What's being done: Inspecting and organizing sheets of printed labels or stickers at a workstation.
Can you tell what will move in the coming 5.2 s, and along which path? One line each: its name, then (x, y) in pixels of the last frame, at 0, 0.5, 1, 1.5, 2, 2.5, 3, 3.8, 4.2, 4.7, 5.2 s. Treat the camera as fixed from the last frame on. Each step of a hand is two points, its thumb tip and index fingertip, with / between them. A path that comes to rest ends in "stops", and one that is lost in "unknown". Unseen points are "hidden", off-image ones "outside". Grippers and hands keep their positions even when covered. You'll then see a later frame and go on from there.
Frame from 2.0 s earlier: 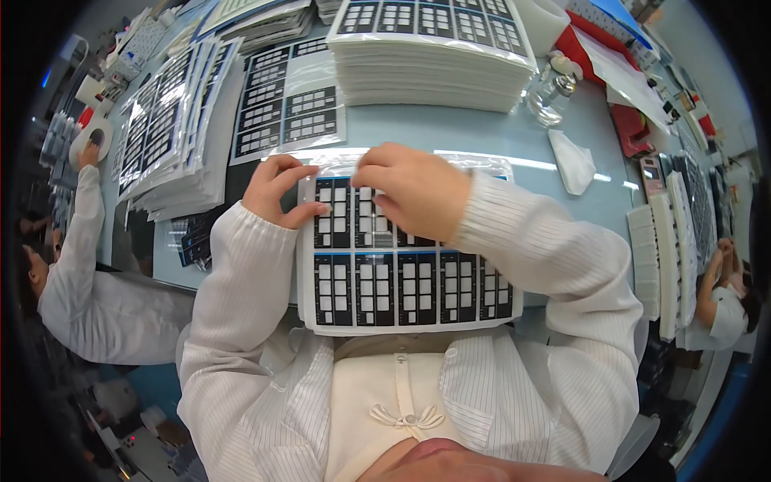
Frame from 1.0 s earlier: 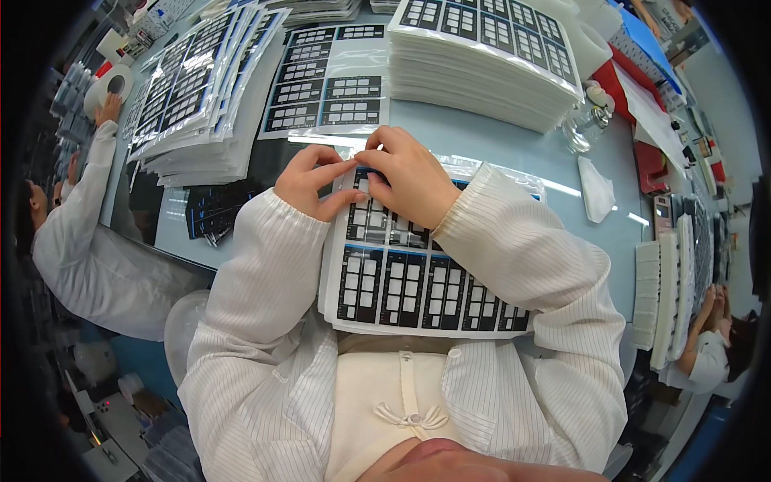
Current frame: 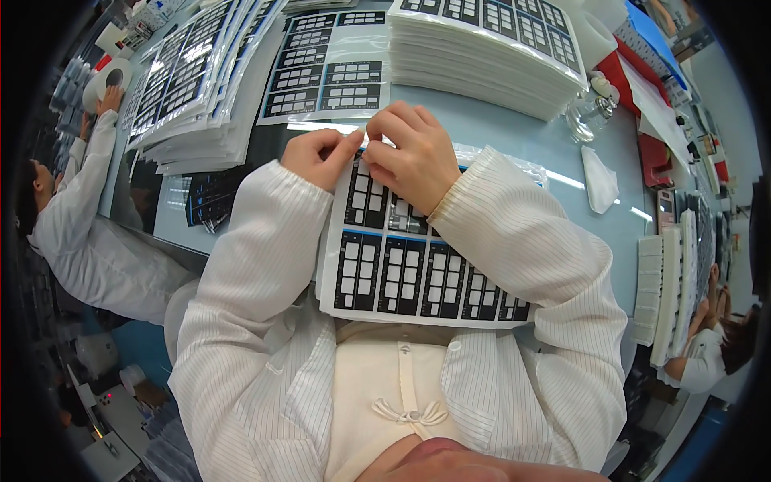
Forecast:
sheet of ten black printed labels: (428, 239) (431, 230) (437, 224) (431, 240) (428, 243) (413, 212) (418, 210) (451, 230) stops
clear protective film: (428, 239) (421, 235) (444, 262) (486, 299) (518, 329) (573, 348) (574, 334) (563, 371) (563, 371) (560, 359) (559, 354)
left hand: (355, 137)/(347, 150) (357, 139)/(342, 153) (353, 135)/(339, 154) (351, 138)/(336, 155) (349, 140)/(332, 158) (329, 129)/(310, 142) (331, 135)/(314, 146) (449, 363)/(473, 343) (480, 336)/(496, 321) (485, 333)/(496, 319) (493, 333)/(496, 321)
right hand: (376, 158)/(379, 155) (453, 266)/(447, 254) (517, 318)/(516, 319) (580, 326)/(578, 329) (599, 333)/(598, 334) (651, 380)/(650, 380) (642, 376)/(639, 376) (538, 329)/(552, 301) (539, 317)/(543, 303) (536, 301)/(541, 297) (532, 296)/(535, 292)

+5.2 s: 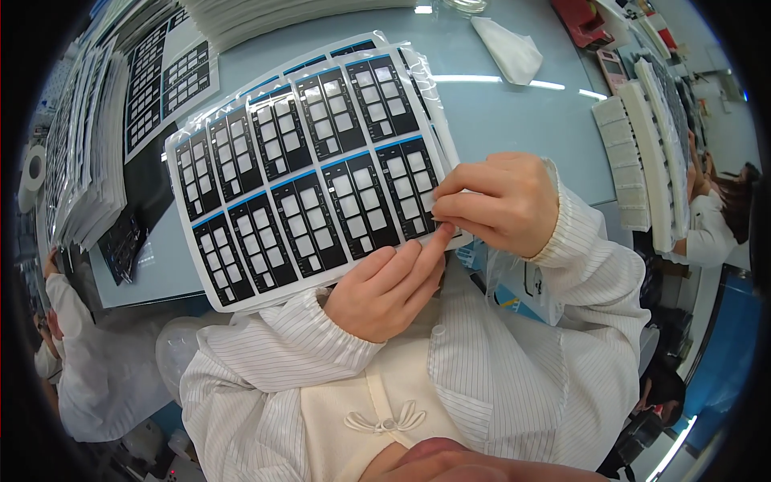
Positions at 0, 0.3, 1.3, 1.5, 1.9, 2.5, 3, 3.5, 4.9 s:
sheet of ten black printed labels: (298, 172) (296, 172) (292, 172) (296, 172) (304, 140) (309, 117) (309, 117) (310, 117) (287, 195)
clear protective film: (524, 281) (522, 280) (511, 272) (486, 243) (476, 167) outside (178, 407) (219, 380) hidden
left hand: (426, 276)/(423, 260) (423, 274)/(422, 254) (426, 280)/(426, 258) (424, 286)/(424, 258) (431, 302)/(431, 264) (435, 310)/(354, 241) (175, 377)/(148, 357) (226, 389)/(212, 382) (195, 248)/(185, 207)
right hand: (456, 215)/(456, 209) (456, 208)/(455, 199) (447, 201)/(446, 193) (438, 129)/(441, 127) (436, 41)/(442, 41) (593, 4)/outside (237, 401)/(186, 422) (334, 94)/(329, 86) (313, 178)/(307, 175)

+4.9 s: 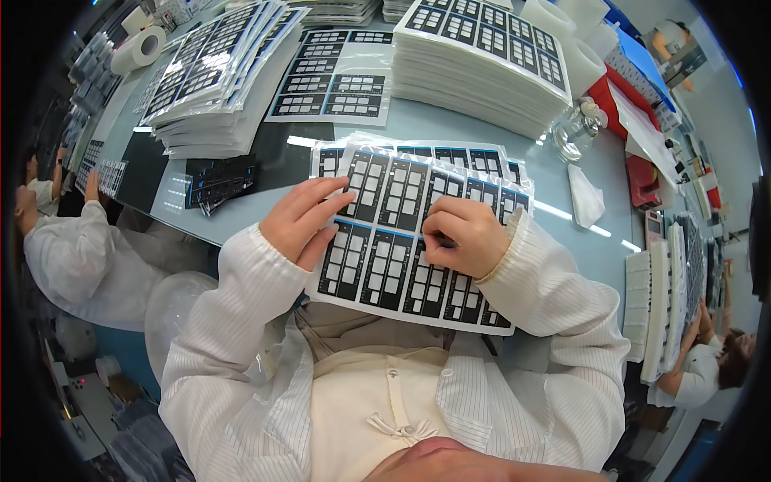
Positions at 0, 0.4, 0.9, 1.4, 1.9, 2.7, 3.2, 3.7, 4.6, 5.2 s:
sheet of ten black printed labels: (417, 236) (423, 237) (415, 238) (412, 234) (410, 245) (423, 233) (423, 243) (434, 250) (440, 252) (437, 232)
left hand: (321, 230)/(341, 197) (324, 224)/(351, 181) (324, 225)/(355, 181) (332, 223)/(361, 183) (342, 229)/(340, 163) (182, 300)/(167, 296) (193, 288)/(185, 281) (277, 187)/(283, 183) (316, 147)/(319, 118) (346, 138)/(360, 123)
right hand: (435, 234)/(437, 230) (446, 231)/(448, 228) (424, 242)/(436, 227) (486, 209)/(497, 212) (525, 184)/(535, 192) (521, 213)/(526, 173) (520, 234)/(526, 187) (537, 232)/(539, 230) (560, 202)/(554, 188) (554, 198)/(556, 179)

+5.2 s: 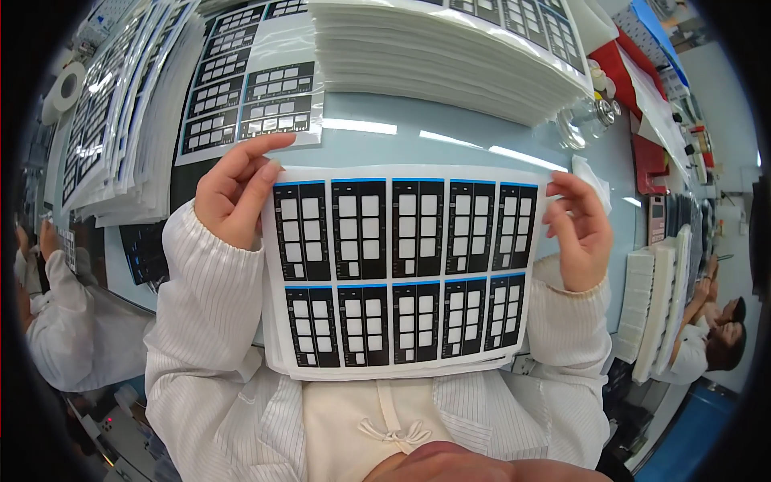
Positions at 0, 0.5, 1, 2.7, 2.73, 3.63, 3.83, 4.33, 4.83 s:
left hand: (271, 170)/(285, 140) (282, 170)/(292, 142) (273, 169)/(282, 138) (271, 243)/(260, 254) (271, 244)/(262, 253) (260, 258)/(255, 264) (263, 265)/(256, 267) (264, 269)/(253, 271) (264, 266)/(252, 273)
right hand: (555, 205)/(557, 179) (426, 190)/(423, 149) (519, 159)/(514, 146) (552, 205)/(541, 210) (550, 211)/(541, 216) (559, 264)/(556, 270) (562, 266)/(559, 273) stops

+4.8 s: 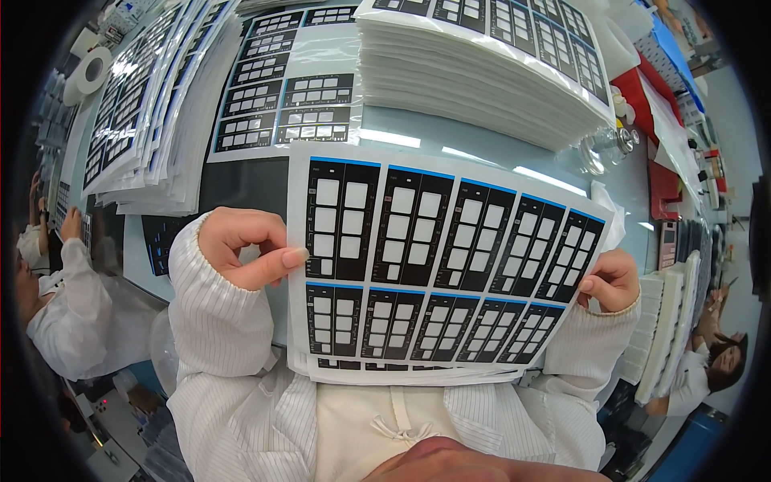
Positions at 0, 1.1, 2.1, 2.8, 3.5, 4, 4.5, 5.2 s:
left hand: (301, 259)/(286, 265) (297, 248)/(280, 266) (286, 248)/(274, 262) (291, 252)/(274, 266) (297, 266)/(283, 266) (298, 267)/(282, 266) (290, 264)/(277, 266) (286, 264)/(278, 265)

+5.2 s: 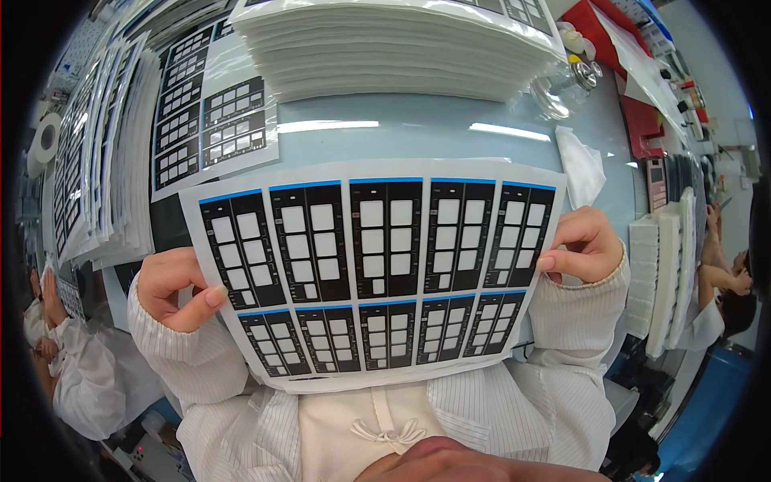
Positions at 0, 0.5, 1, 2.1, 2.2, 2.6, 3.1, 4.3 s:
sheet of ten black printed labels: (385, 300) (384, 294) (388, 288) (385, 290) (384, 290) (385, 289) (385, 284) (380, 280)
left hand: (217, 296)/(215, 296) (233, 311)/(225, 307) (224, 301)/(211, 311) (219, 299)/(207, 305) (220, 299)/(208, 307) (220, 295)/(211, 306) (222, 289)/(211, 303) (226, 290)/(215, 302)
right hand: (545, 265)/(543, 270) (531, 279)/(529, 278) (537, 282)/(543, 291) (542, 288)/(546, 292) (543, 288)/(548, 292) (547, 279)/(550, 286) (550, 268)/(552, 275) (554, 265)/(555, 272)

